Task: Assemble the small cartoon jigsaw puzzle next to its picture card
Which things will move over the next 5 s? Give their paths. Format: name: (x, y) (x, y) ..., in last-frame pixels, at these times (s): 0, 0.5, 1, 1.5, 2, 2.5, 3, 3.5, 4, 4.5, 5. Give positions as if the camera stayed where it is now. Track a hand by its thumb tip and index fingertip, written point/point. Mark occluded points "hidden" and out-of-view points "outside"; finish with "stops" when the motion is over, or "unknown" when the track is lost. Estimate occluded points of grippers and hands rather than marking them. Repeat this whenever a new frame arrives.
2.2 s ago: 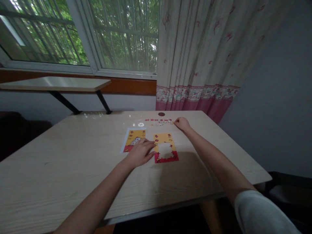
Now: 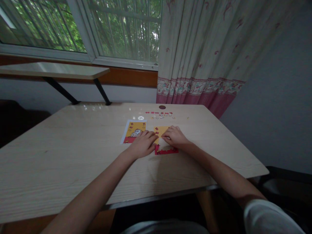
left hand: (155, 144)/(159, 139) (155, 145)/(158, 138) (157, 149)/(158, 139) (157, 149)/(158, 139) (158, 152)/(158, 139) stops
right hand: (162, 138)/(162, 138) (174, 134)/(173, 131) (172, 142)/(170, 133) (172, 142)/(170, 133) (173, 142)/(171, 133) (173, 142)/(171, 133) (171, 126)/(170, 125) (174, 117)/(172, 116) (175, 115)/(172, 114) (163, 114)/(164, 114) (160, 116)/(161, 115)

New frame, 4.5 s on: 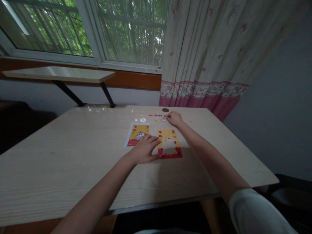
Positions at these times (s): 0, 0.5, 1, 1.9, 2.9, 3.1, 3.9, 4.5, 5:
white jigsaw piece with black and red marks: hidden (164, 117) (165, 118) (167, 134) (168, 141) stops
left hand: (161, 157)/(162, 143) (161, 157)/(162, 143) (161, 157)/(162, 143) (164, 133)/(165, 135) (159, 141)/(163, 140) (158, 142)/(163, 141) (159, 142)/(164, 141) (161, 143)/(167, 142) (160, 143)/(167, 142)
right hand: (167, 117)/(167, 117) (163, 119)/(164, 118) (165, 119)/(166, 119) (170, 135)/(169, 130) (169, 142)/(168, 138) (168, 141)/(168, 138) (171, 138)/(169, 137) (176, 140)/(174, 135) (174, 132)/(172, 131)

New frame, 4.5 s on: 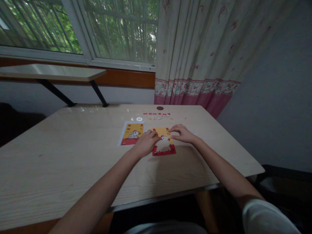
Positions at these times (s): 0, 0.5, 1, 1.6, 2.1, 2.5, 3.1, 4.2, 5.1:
white jigsaw piece with black stripes: hidden hidden hidden hidden (163, 116) (163, 116) (168, 117) (162, 134) (165, 138)
left hand: (156, 141)/(162, 139) (155, 141)/(162, 139) (154, 142)/(162, 139) (155, 142)/(161, 139) (154, 142)/(161, 139) (154, 142)/(161, 139) (155, 142)/(162, 139) (159, 135)/(160, 136) (154, 138)/(159, 137)
right hand: (170, 138)/(169, 132) (169, 129)/(167, 128) (163, 120)/(160, 119) (175, 117)/(172, 117) (163, 117)/(162, 117) (164, 119)/(163, 118) (169, 120)/(167, 121) (167, 134)/(166, 133) (169, 137)/(169, 137)

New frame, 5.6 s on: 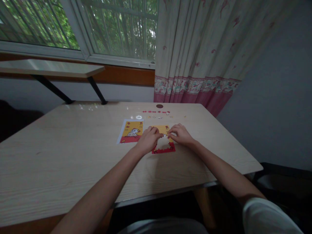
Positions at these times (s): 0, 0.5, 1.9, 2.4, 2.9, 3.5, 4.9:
white and yellow jigsaw piece: hidden hidden (167, 114) (167, 114) (167, 114) (167, 114) (163, 133)
left hand: (158, 137)/(164, 136) (158, 138)/(164, 136) (155, 145)/(156, 140) (155, 145)/(156, 140) (155, 145)/(156, 140) (155, 145)/(156, 140) (161, 133)/(162, 134)
right hand: (168, 134)/(168, 134) (166, 134)/(167, 131) (169, 139)/(167, 130) (169, 138)/(167, 130) (170, 137)/(167, 129) (166, 114)/(170, 114) (167, 134)/(167, 130)

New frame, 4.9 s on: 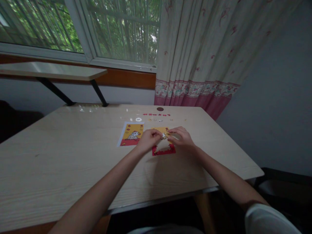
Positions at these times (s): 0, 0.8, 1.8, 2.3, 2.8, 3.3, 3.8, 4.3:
left hand: (161, 136)/(163, 138) (159, 142)/(163, 141) (161, 142)/(165, 142) (160, 143)/(165, 142) (154, 140)/(157, 139) (152, 144)/(156, 141) (151, 145)/(155, 143) (150, 145)/(155, 143)
right hand: (168, 138)/(167, 133) (167, 141)/(167, 138) (167, 137)/(166, 134) (167, 139)/(166, 135) (172, 136)/(171, 133) (168, 142)/(166, 141) (168, 141)/(166, 140) (161, 122)/(160, 119)

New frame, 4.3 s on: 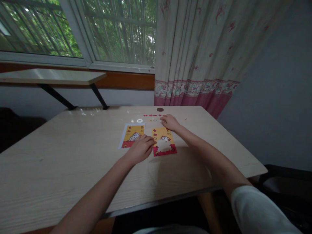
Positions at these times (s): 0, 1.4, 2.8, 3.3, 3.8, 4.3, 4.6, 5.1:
white patterned jigsaw piece: (161, 121) (166, 123) (166, 138) (163, 140) stops
left hand: (152, 146)/(157, 144) (153, 144)/(157, 142) (153, 138)/(156, 138) (155, 144)/(161, 142) (156, 143)/(161, 141) (156, 143)/(161, 141) (157, 144)/(161, 142) (152, 145)/(154, 143)
right hand: (162, 122)/(160, 120) (168, 124)/(165, 123) (167, 138)/(167, 137) (166, 139)/(166, 138) (165, 139)/(165, 135) (165, 139)/(165, 134) (165, 139)/(165, 133) (169, 144)/(167, 132)

